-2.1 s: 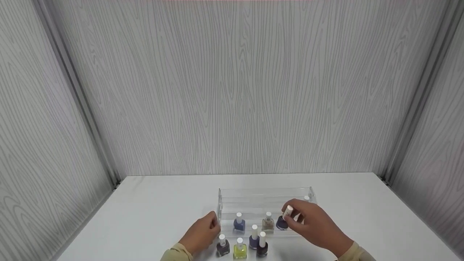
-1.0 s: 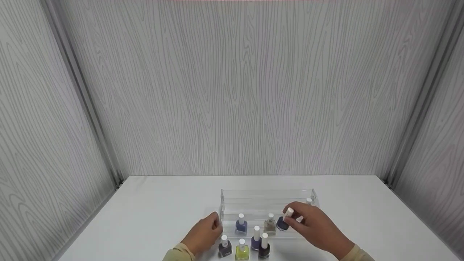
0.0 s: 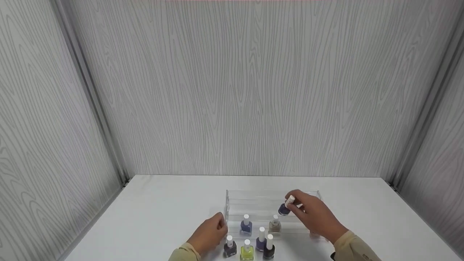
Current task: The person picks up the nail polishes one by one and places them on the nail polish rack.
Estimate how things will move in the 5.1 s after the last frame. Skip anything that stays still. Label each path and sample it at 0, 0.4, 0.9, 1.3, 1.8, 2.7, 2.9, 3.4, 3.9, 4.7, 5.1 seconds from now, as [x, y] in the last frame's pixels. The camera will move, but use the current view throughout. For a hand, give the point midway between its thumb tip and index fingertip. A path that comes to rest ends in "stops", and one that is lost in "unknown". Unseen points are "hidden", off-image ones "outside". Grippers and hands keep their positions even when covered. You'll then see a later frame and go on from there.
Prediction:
navy blue nail polish bottle: [286, 207] [276, 203] stops
right hand: [282, 200] [271, 196] [268, 197] [269, 198] [269, 197] [285, 202] [288, 205] [287, 210] [286, 212] stops

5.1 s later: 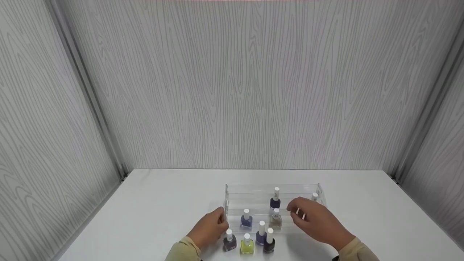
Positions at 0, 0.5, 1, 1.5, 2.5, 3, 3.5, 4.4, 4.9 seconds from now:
right hand: [286, 209] [284, 212] [273, 223] [267, 232] [265, 239] stops

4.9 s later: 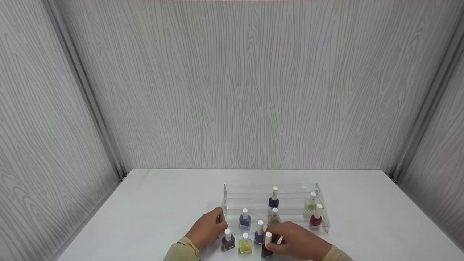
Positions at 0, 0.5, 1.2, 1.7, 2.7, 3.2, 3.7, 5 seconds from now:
dark maroon nail polish bottle: [268, 246] [267, 247] [266, 218] [255, 195] [243, 199] stops
right hand: [264, 241] [263, 242] [262, 214] [251, 191] [239, 193] [239, 195] [239, 192] [278, 200]

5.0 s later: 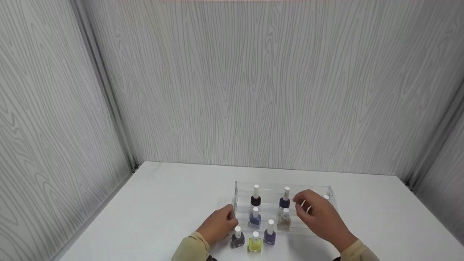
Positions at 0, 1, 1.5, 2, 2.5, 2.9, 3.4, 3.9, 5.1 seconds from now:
right hand: [291, 200] [293, 206] [290, 210] [286, 216] [283, 216] [273, 219] [266, 226] [266, 230] [273, 226]

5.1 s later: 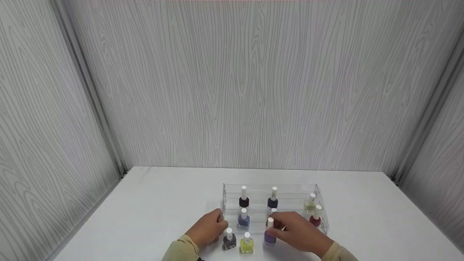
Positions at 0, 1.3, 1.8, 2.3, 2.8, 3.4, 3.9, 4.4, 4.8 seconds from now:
purple nail polish bottle: [270, 234] [290, 219] [292, 217] [294, 212] [298, 204] [303, 198] [308, 184] [308, 184] [305, 188]
right hand: [264, 226] [283, 210] [285, 208] [288, 203] [292, 197] [298, 190] [305, 175] [303, 175] [300, 178]

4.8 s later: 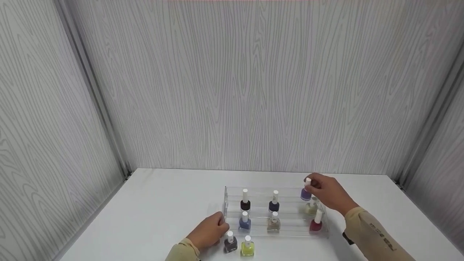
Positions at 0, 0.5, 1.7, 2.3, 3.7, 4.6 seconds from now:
left hand: [223, 223] [223, 223] [223, 223] [222, 223] [222, 223] [222, 213]
right hand: [302, 181] [304, 182] [312, 179] [301, 195] [294, 206] [245, 243]

